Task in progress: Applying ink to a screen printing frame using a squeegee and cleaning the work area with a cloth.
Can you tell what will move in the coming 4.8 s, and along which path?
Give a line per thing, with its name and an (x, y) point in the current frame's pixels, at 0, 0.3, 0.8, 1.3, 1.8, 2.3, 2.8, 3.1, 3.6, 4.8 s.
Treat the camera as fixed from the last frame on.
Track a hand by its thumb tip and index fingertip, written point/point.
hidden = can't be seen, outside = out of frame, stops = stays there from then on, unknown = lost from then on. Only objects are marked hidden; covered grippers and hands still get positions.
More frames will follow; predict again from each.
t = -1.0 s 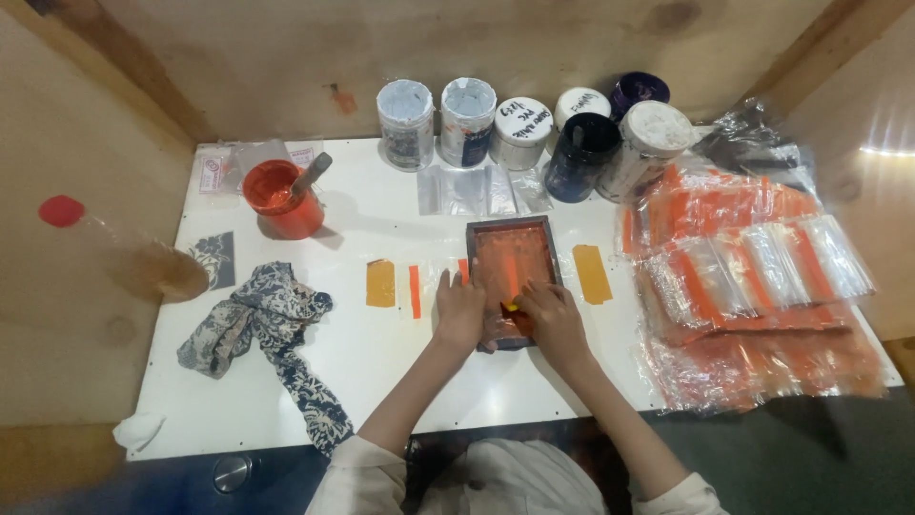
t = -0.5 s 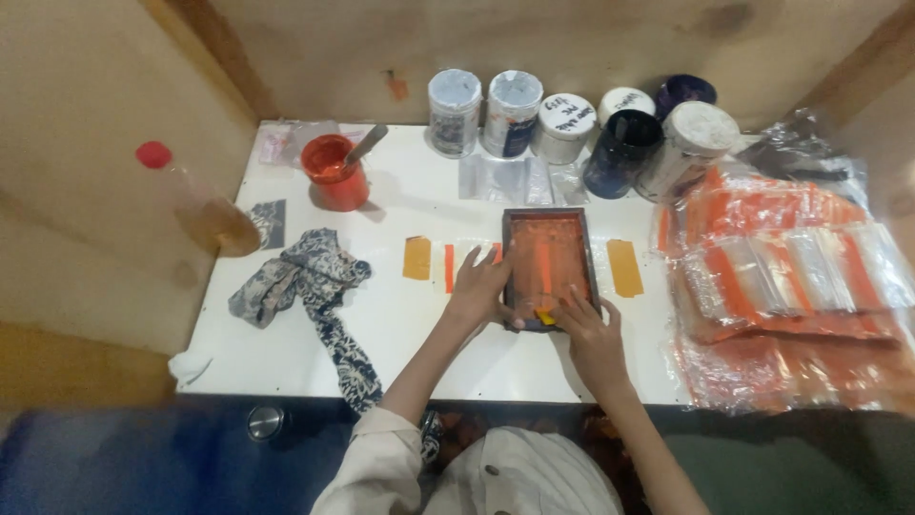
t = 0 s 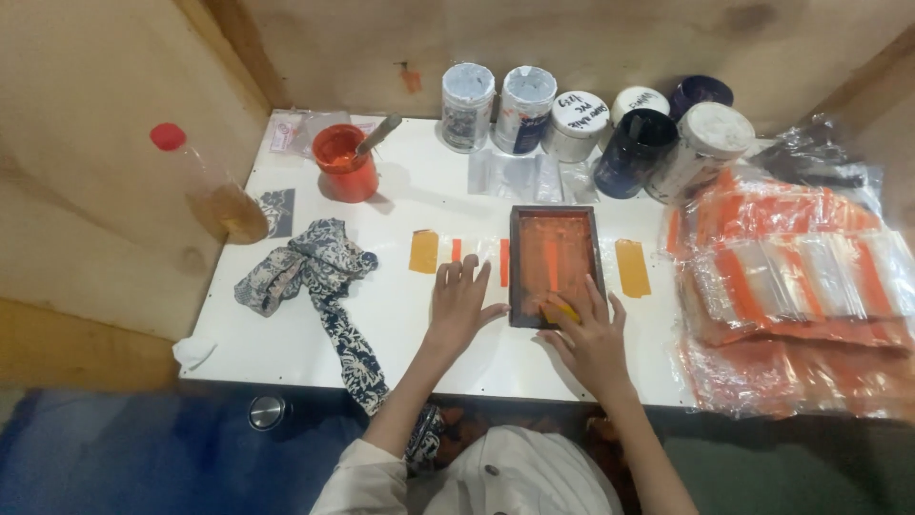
dark screen printing frame with orange mesh: (555, 266) (556, 267) (561, 266) (574, 266) (607, 269) (601, 270) (596, 273) (600, 272) stops
small yellow squeegee: (566, 310) (548, 307) (559, 311) (585, 312) (606, 313) (598, 317) (593, 320) (598, 318) (606, 317) (606, 317)
navy and white patterned cloth: (322, 275) (322, 275) (322, 275) (322, 275) (322, 275) (322, 275) (322, 275) (322, 275) (322, 275) (343, 274)
left hand: (507, 307)/(487, 267) (507, 307)/(486, 274) (505, 309)/(487, 275) (503, 310)/(487, 276) (497, 313)/(481, 273) (494, 313)/(482, 275) (492, 314)/(484, 273) (489, 282)/(484, 252) (492, 295)/(492, 274) (347, 270)/(347, 256)
right hand: (539, 331)/(543, 309) (523, 326)/(533, 312) (534, 323)/(542, 313) (557, 321)/(567, 312) (579, 324)/(591, 313) (572, 326)/(581, 315) (568, 330)/(572, 316) (569, 321)/(572, 304) (531, 302)/(520, 284) (360, 287)/(363, 279)

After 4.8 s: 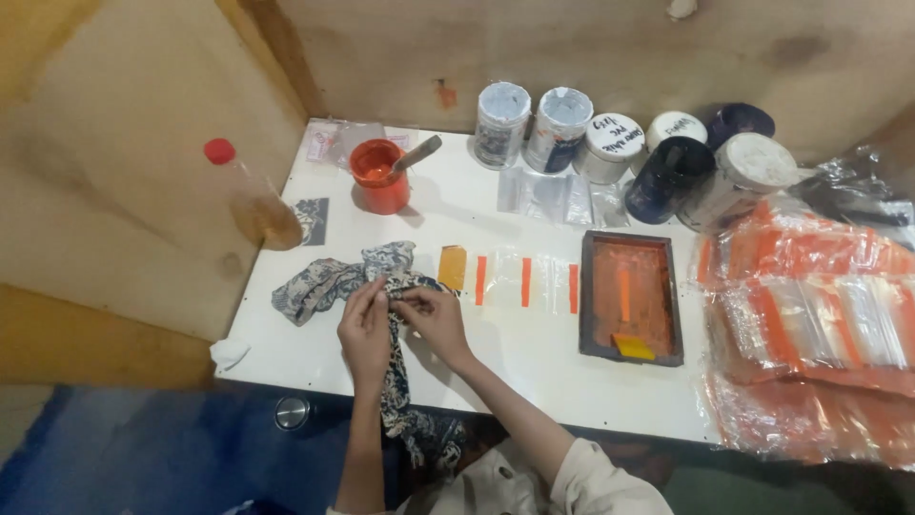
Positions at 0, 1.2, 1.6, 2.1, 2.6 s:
navy and white patterned cloth: (375, 290) (348, 298) (346, 276) (396, 290) (393, 285)
left hand: (382, 291)/(382, 276) (390, 299)/(394, 283) (375, 291)/(363, 265) (450, 307)/(450, 290) (442, 317)/(443, 303)
right hand: (391, 306)/(394, 297) (558, 321)/(521, 295) (515, 312)/(519, 325) (457, 321)/(448, 294) (448, 317)/(440, 310)

